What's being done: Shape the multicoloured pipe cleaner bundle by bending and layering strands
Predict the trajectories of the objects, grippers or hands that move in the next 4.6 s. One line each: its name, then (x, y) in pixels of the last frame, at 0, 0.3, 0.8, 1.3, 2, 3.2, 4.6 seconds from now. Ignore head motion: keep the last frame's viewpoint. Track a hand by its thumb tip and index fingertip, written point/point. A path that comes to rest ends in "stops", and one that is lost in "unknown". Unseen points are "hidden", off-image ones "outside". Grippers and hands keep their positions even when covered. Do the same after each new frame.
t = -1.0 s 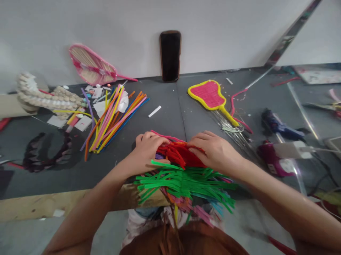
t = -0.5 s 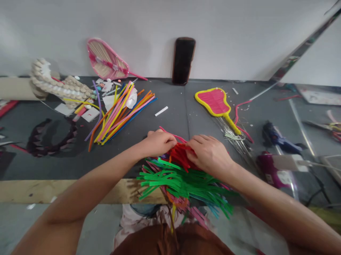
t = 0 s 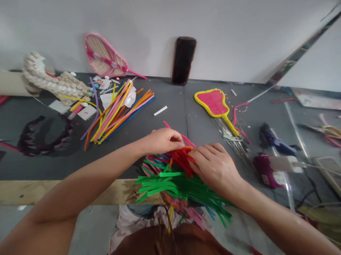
multicoloured pipe cleaner bundle: (180, 178) (182, 179) (187, 179) (187, 179) (188, 178) (184, 180) (174, 207)
right hand: (192, 156)/(192, 160) (196, 153)/(192, 154) (197, 150)/(189, 148) (197, 150)/(185, 149) (197, 144)/(188, 146) (202, 147)/(191, 147) (225, 206)/(202, 157)

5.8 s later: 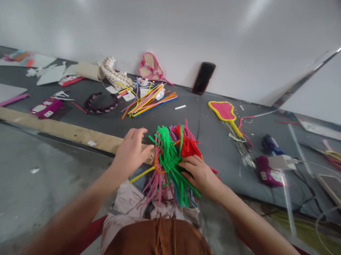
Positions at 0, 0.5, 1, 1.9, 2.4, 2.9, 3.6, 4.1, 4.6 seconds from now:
multicoloured pipe cleaner bundle: (173, 161) (175, 156) (177, 160) (178, 161) (178, 160) (179, 155) (178, 159) (178, 157) (177, 156)
left hand: (157, 151)/(155, 144) (185, 178)/(184, 172) (187, 174)/(188, 171) (175, 149)/(177, 147) (175, 151)/(178, 148) (174, 137)/(178, 138) (184, 139)/(178, 139) (184, 138)/(179, 138) (179, 135)/(180, 138)
right hand: (181, 170)/(175, 167) (186, 171)/(181, 169) (177, 136)/(178, 142) (178, 140)/(178, 142) (187, 150)/(184, 151) (190, 147)/(188, 148) (190, 155)/(184, 153) (189, 155)/(182, 153) (194, 154)/(186, 151)

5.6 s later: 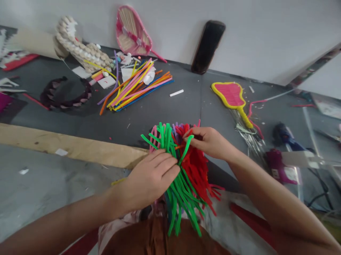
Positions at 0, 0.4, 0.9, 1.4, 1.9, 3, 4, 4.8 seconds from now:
left hand: (171, 171)/(176, 170) (180, 176)/(180, 159) (181, 177)/(181, 157) (180, 177)/(181, 154) (182, 175)/(185, 152) (180, 172)/(183, 146) (178, 171)/(187, 148) (177, 170)/(183, 161)
right hand: (186, 139)/(184, 142) (190, 144)/(185, 146) (189, 156)/(180, 154) (187, 166)/(184, 161) (189, 169)/(183, 166) (192, 152)/(186, 150) (196, 154)/(190, 151) (195, 168)/(186, 161)

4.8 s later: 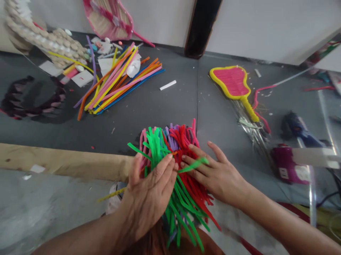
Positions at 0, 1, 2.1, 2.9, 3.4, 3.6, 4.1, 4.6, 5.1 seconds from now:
left hand: (171, 180)/(178, 168) (176, 189)/(176, 171) (177, 188)/(177, 167) (177, 185)/(179, 161) (170, 178)/(176, 164) (169, 179)/(173, 164) (170, 183)/(171, 167) (178, 194)/(177, 172) (176, 199)/(175, 174)
right hand: (192, 175)/(182, 167) (171, 143)/(172, 146) (188, 171)/(183, 170) (188, 185)/(179, 175) (238, 177)/(223, 164) (311, 172)/(307, 162) (314, 154)/(318, 143) (287, 173)/(276, 155) (169, 153)/(168, 152)

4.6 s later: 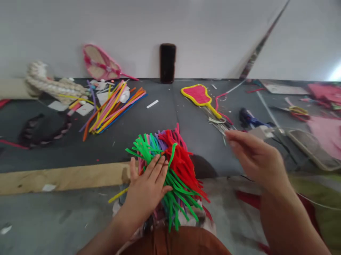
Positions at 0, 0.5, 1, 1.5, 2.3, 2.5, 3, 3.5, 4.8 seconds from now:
left hand: (172, 182)/(169, 166) (173, 190)/(169, 170) (170, 186)/(167, 170) (174, 191)/(175, 178) (171, 189)/(169, 172) (171, 189)/(169, 170) (170, 186)/(169, 168) (171, 186)/(168, 167) (170, 184)/(168, 170)
right hand: (230, 142)/(225, 134) (160, 153)/(160, 153) (162, 149)/(165, 151) (161, 148)/(163, 150) (172, 157)/(162, 149) (171, 153)/(162, 149) (168, 150)/(165, 152) (173, 165)/(169, 163) (157, 141)/(159, 146)

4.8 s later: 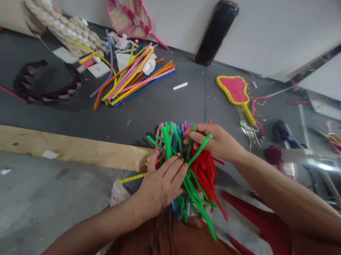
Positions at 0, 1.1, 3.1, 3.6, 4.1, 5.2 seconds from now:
multicoloured pipe cleaner bundle: (184, 169) (189, 158) (192, 175) (192, 168) (195, 167) (191, 163)
left hand: (187, 183)/(187, 167) (201, 117)/(189, 132) (171, 182)/(167, 176) (175, 170)/(174, 169) (188, 165)/(188, 162) (182, 157)/(183, 148)
right hand: (187, 133)/(186, 139) (218, 187)/(206, 186) (227, 170)/(220, 167) (229, 165)/(214, 141) (216, 153)/(202, 147) (228, 133)/(200, 133)

